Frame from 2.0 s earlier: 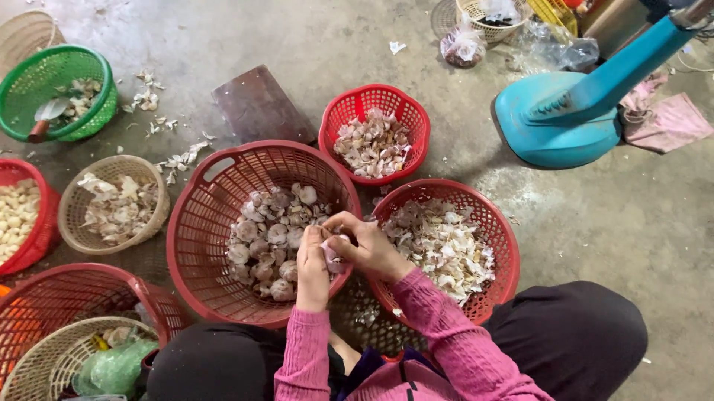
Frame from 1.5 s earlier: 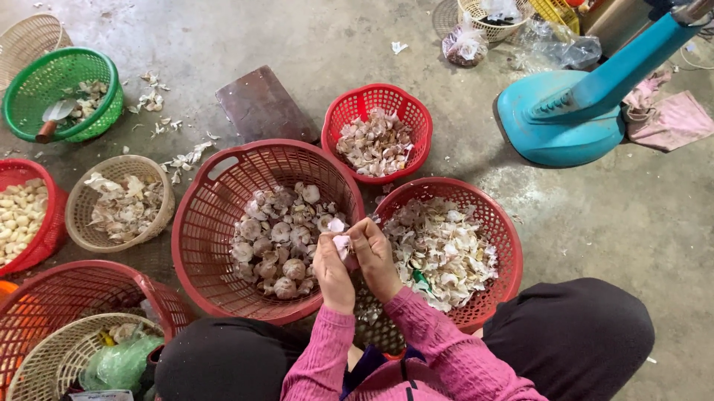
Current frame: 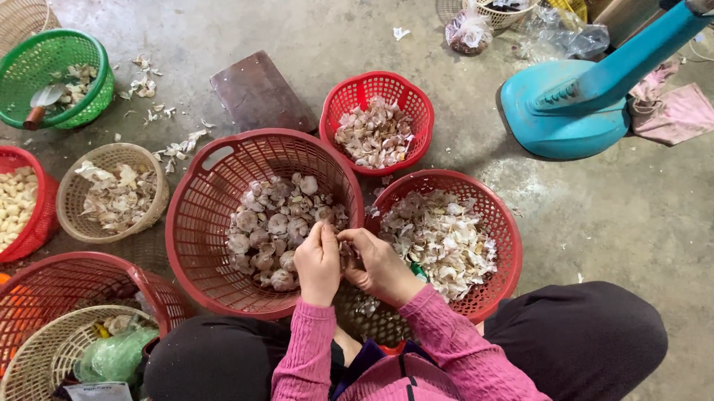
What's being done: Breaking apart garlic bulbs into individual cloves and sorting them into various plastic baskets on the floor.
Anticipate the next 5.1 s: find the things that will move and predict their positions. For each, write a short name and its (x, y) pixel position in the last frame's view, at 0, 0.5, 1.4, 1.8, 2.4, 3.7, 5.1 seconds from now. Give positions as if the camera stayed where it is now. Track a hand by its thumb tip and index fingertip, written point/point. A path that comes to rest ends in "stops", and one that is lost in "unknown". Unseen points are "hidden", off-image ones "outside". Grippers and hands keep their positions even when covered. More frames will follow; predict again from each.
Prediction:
left hand: (327, 226)/(335, 242) (328, 235)/(343, 232) (317, 220)/(339, 219) (321, 216)/(338, 232) (342, 231)/(354, 243) (342, 236)/(341, 239) (335, 234)/(348, 240)
right hand: (348, 260)/(336, 236) (364, 239)/(347, 228) (387, 217)/(381, 226) (401, 189)/(399, 181) (374, 246)/(358, 242) (357, 268)/(350, 259) (358, 249)/(353, 244)

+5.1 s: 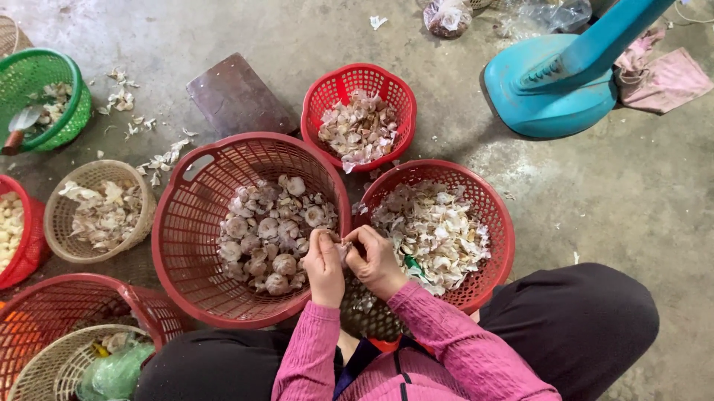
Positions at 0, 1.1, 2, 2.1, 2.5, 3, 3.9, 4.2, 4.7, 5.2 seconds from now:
pinkish garlic bulb: (341, 254) (340, 256) (343, 252) (340, 254) (348, 247) (350, 251) (352, 259) (358, 245) stops
left hand: (323, 236)/(338, 241) (325, 232)/(342, 242) (323, 234)/(339, 246) (323, 235)/(343, 246) (337, 234)/(342, 239) (355, 243)/(358, 234) (349, 243)/(351, 220) (350, 241)/(358, 228) (357, 246)/(364, 242) (350, 240)/(360, 230)
right hand: (348, 249)/(342, 244) (344, 252)/(339, 249) (350, 263)/(343, 252) (354, 263)/(344, 252) (353, 252)/(348, 245) (357, 258)/(349, 246) (351, 241)/(344, 240) (400, 219)/(390, 218) (361, 246)/(367, 261) (406, 220)/(405, 241)

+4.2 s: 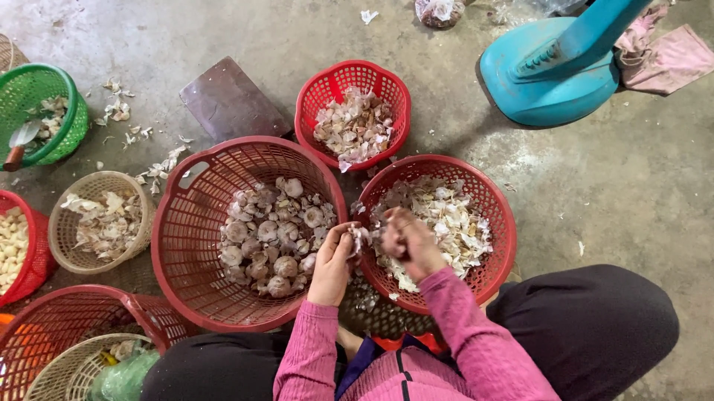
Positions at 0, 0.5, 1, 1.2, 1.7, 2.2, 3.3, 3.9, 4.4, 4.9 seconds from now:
left hand: (347, 236)/(355, 223) (354, 241)/(361, 236) (347, 236)/(356, 225) (349, 241)/(349, 222) (363, 270)/(370, 246) (140, 255)/(155, 250) (235, 251)/(236, 242) (278, 243)/(280, 240) (258, 238)/(259, 236) (266, 240)/(263, 226)
right hand: (396, 211)/(387, 211) (358, 241)/(365, 255) (403, 212)/(404, 233) (374, 237)/(379, 247) (367, 244)/(363, 257) (357, 217)/(347, 223) (294, 274)/(295, 276) (292, 212)/(292, 215) (256, 229)/(259, 230) (283, 193)/(276, 194)

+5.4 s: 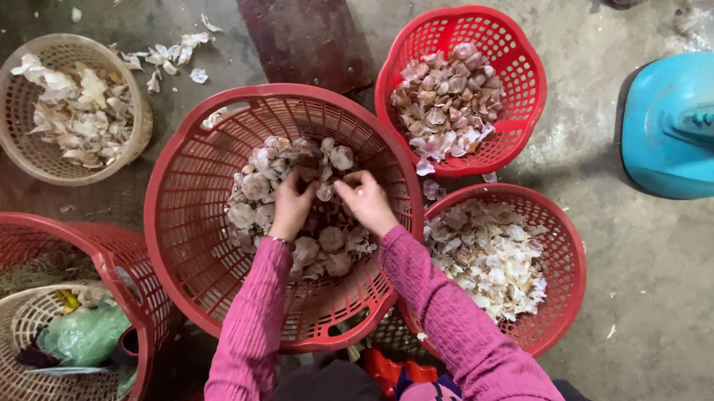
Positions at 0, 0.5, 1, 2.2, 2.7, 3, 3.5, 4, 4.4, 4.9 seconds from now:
white garlic bulb: (264, 159) (264, 159) (264, 159) (264, 159) (287, 169) (304, 177) (422, 343) (479, 392) (418, 327) (431, 316)
left hand: (318, 186)/(314, 174) (328, 185)/(327, 208) (297, 188)/(300, 183) (291, 187)/(277, 160) (271, 183)/(267, 171) (310, 200)/(301, 155) (429, 324)/(442, 267) outside/(522, 368) (449, 318)/(449, 298) (436, 315)/(452, 304)
right hand: (336, 184)/(345, 180) (331, 204)/(320, 190) (361, 177)/(340, 182) (355, 185)/(347, 184) (454, 143)/(456, 122) (411, 181)/(407, 161) (423, 347)/(432, 300) (527, 332)/(478, 328) (468, 271)/(449, 255) (455, 301)/(437, 288)

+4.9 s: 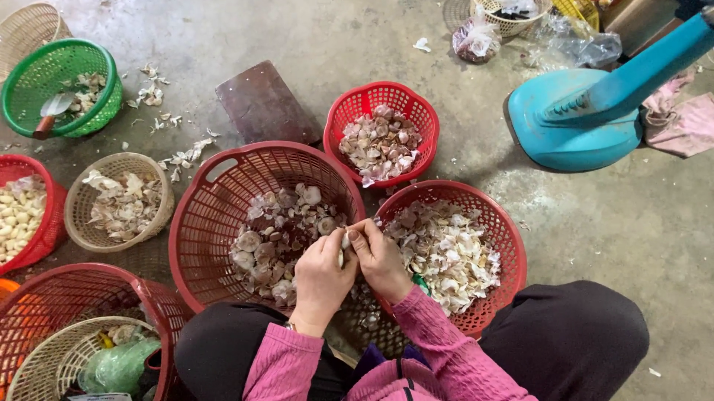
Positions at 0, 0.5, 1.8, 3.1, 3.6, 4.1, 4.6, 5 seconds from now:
white garlic bulb: (341, 250) (346, 256) (311, 252) (331, 256) (334, 255) (237, 270) (281, 254) (316, 241)
left hand: (347, 250)/(345, 229) (361, 243)/(355, 231) (301, 228)/(319, 226) (354, 252)/(351, 232) (353, 256)/(354, 235) (261, 260)/(248, 244) (88, 213)/(83, 213) (292, 214)/(320, 208)
right hand: (351, 232)/(346, 235) (369, 224)/(360, 224) (360, 237)/(356, 228) (358, 248)/(359, 228) (354, 254)/(354, 232) (389, 224)/(381, 214) (395, 160)/(384, 156) (317, 266)/(319, 223)

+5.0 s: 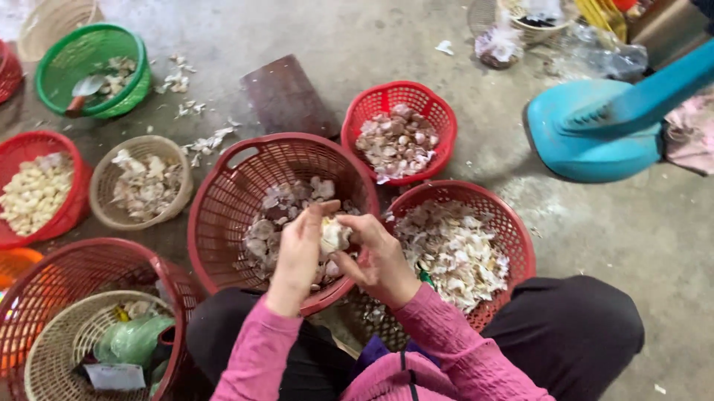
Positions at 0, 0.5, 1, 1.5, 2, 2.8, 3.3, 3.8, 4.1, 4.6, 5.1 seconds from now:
white garlic bulb: (332, 235) (366, 238) (377, 242) (387, 247) (385, 252) (358, 260) (346, 256) (363, 260) (369, 283) (371, 272) (356, 271)
left hand: (312, 206)/(338, 204) (363, 247)/(359, 213) (368, 246)/(370, 250) (387, 267)/(396, 257) (366, 270)/(368, 247) (357, 234)/(361, 249) (348, 242)/(360, 230) (371, 247)/(373, 232) (378, 259)/(385, 243) (374, 252)/(377, 242) (359, 257)/(363, 245)
right hand: (331, 260)/(337, 218) (369, 255)/(374, 244) (395, 245)/(373, 224) (401, 234)/(382, 232) (399, 229)/(378, 239) (353, 259)/(352, 246) (389, 225)/(378, 222) (374, 231)/(377, 234) (376, 242)/(374, 250) (384, 233)/(375, 241) (361, 237)/(361, 243)

